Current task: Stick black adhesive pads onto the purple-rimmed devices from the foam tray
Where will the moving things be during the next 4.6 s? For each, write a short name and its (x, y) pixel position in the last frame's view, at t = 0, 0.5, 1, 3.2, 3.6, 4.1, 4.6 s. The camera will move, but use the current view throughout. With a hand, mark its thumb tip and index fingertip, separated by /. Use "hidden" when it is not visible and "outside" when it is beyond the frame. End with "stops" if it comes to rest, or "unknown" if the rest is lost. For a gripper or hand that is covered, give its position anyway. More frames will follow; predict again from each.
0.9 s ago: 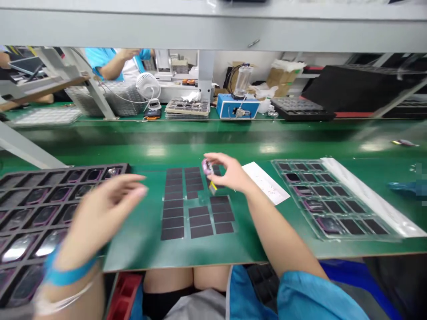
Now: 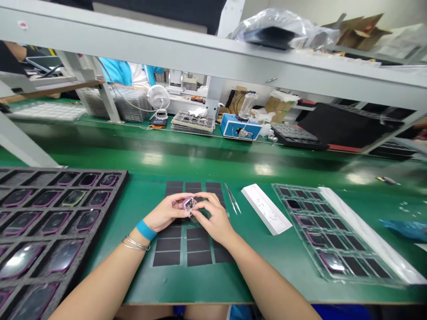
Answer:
right hand: (194, 210)/(193, 210) (193, 210)/(192, 210) (193, 211)/(193, 211) (242, 189)/(238, 187) (199, 208)/(199, 206) (199, 208)/(193, 209) (200, 206)/(200, 208)

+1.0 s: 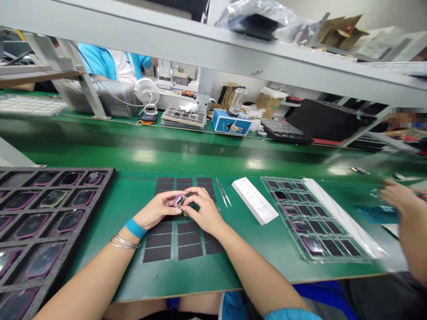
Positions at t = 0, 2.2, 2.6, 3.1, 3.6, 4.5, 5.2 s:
right hand: (183, 207)/(184, 207) (232, 183)/(228, 182) (189, 203)/(189, 202) (189, 204)/(184, 205) (190, 202)/(190, 203) (186, 207)/(185, 194) (192, 203)/(189, 199)

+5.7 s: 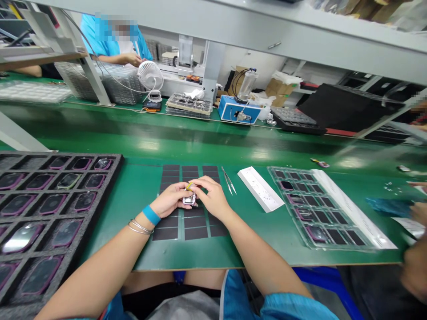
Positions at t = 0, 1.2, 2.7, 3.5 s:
purple-rimmed device with yellow ribbon: (189, 197) (182, 186) (187, 196) (188, 195)
left hand: (195, 193)/(194, 190) (185, 181)/(185, 177) (195, 190)/(194, 185) (196, 193)/(196, 187)
right hand: (192, 186)/(188, 184) (193, 193)/(193, 195) (192, 189)/(193, 180) (193, 186)/(190, 182)

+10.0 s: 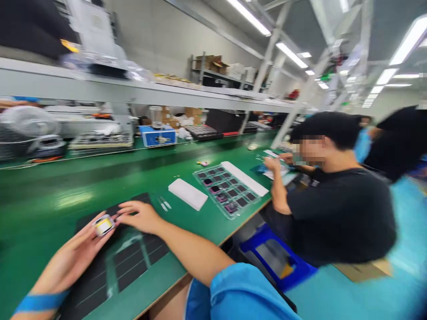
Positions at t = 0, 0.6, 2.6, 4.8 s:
purple-rimmed device with yellow ribbon: (103, 225) (66, 242) hidden hidden
purple-rimmed device with yellow ribbon: (204, 163) (204, 163) (181, 163) hidden
left hand: (97, 223)/(101, 213) (78, 251)/(57, 238) unknown
right hand: (113, 221)/(116, 208) (128, 209)/(130, 206) (181, 167)/(179, 158) unknown

